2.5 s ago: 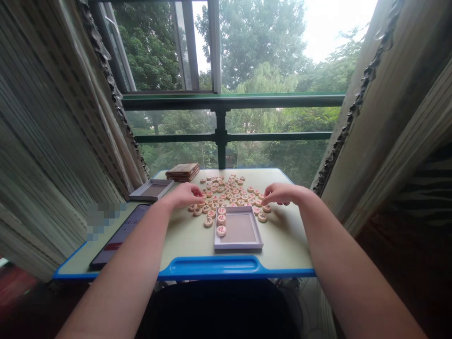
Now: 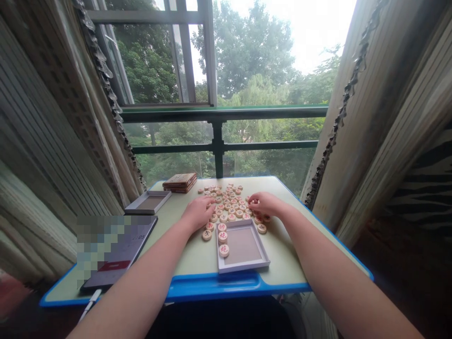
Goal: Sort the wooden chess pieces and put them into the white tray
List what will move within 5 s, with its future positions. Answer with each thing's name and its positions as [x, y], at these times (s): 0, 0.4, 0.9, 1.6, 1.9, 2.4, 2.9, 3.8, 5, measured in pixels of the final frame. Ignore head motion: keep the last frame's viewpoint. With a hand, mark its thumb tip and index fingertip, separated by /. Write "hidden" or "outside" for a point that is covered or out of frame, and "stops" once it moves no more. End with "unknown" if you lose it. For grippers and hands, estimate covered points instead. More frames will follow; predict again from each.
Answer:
round wooden chess piece: [251, 205] [237, 208] [220, 246] [222, 248] [220, 249] [223, 253] stops
round wooden chess piece: hidden hidden hidden hidden hidden hidden [248, 199] [251, 201] [241, 249]
left hand: [215, 205]/[216, 203] [218, 205]/[218, 206] [221, 206]/[217, 211] [220, 206]/[216, 211] [220, 206]/[215, 211] [219, 207]/[218, 211] [224, 219]/[220, 223] [228, 220]/[221, 228] [221, 206]/[213, 217]
right hand: [250, 207]/[248, 207] [236, 210]/[237, 206] [223, 248]/[222, 242] [226, 253]/[225, 247] [224, 254]/[226, 245] [253, 194]/[249, 194] [253, 202]/[254, 200] [250, 203]/[253, 201] [246, 247]/[238, 237]

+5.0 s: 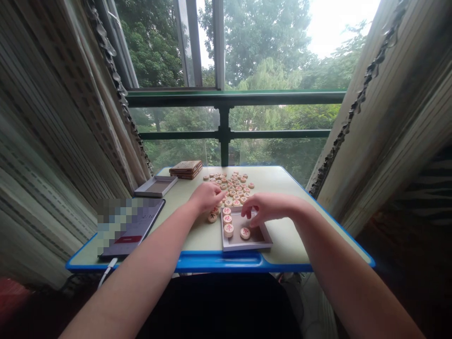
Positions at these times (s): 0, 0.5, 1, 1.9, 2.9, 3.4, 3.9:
round wooden chess piece: [245, 233] [242, 238] [232, 241] [237, 235] stops
left hand: [226, 192]/[219, 203] [223, 190]/[218, 200] [224, 186]/[218, 201] [225, 187]/[218, 201] [219, 191]/[219, 191] [219, 185]/[215, 190] [219, 185]/[216, 191]
right hand: [250, 230]/[243, 221] [247, 237]/[243, 233] [237, 240]/[241, 231] [246, 220]/[250, 218] [251, 205]/[251, 204] [255, 182]/[254, 182] [251, 188]/[248, 190]

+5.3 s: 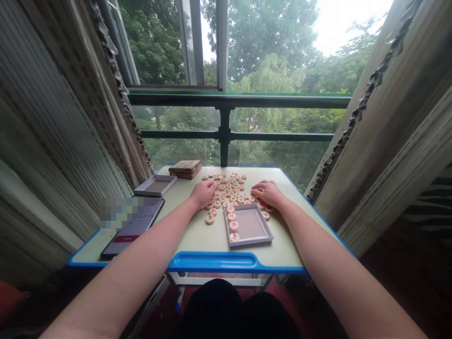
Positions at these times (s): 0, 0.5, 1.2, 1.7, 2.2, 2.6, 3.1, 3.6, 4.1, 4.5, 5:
left hand: [218, 182]/[218, 189] [218, 185]/[219, 188] [219, 184]/[219, 191] [221, 191]/[222, 188] [220, 191]/[224, 192] [204, 190]/[213, 184] [197, 191]/[207, 190] [205, 189]/[211, 189] [203, 194]/[208, 193] [208, 196]/[206, 196] [218, 192]/[219, 189]
right hand: [252, 188]/[252, 189] [257, 189]/[252, 189] [238, 183]/[236, 179] [249, 184]/[245, 184] [244, 188]/[243, 188] [243, 201]/[244, 203] [240, 203]/[239, 207] [238, 198]/[236, 202] [240, 199]/[235, 202] [237, 197]/[234, 199] [235, 194]/[233, 197]

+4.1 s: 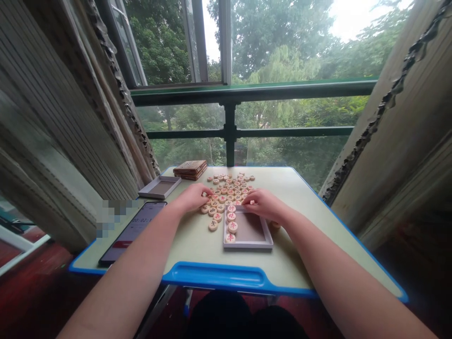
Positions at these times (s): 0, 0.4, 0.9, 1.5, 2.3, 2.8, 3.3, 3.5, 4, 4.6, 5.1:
round wooden chess piece: hidden hidden hidden hidden hidden [222, 185] [225, 185] [237, 188] [242, 191] [232, 233] [232, 234]
left hand: [207, 198]/[212, 196] [212, 200]/[211, 200] [222, 196]/[224, 192] [215, 189]/[222, 187] [221, 192]/[226, 189] [224, 190]/[225, 191] [230, 188]/[223, 185] [240, 192]/[231, 187] [236, 189]/[229, 193] [232, 197]/[225, 202] [232, 196]/[224, 200]
right hand: [247, 204]/[241, 207] [243, 202]/[240, 204] [241, 198]/[239, 201] [259, 186]/[258, 190] [267, 191]/[262, 190] [266, 186]/[259, 187] [252, 185]/[248, 185] [241, 186]/[240, 188] [243, 189]/[242, 189] [234, 233]/[233, 233] [234, 232]/[233, 233]

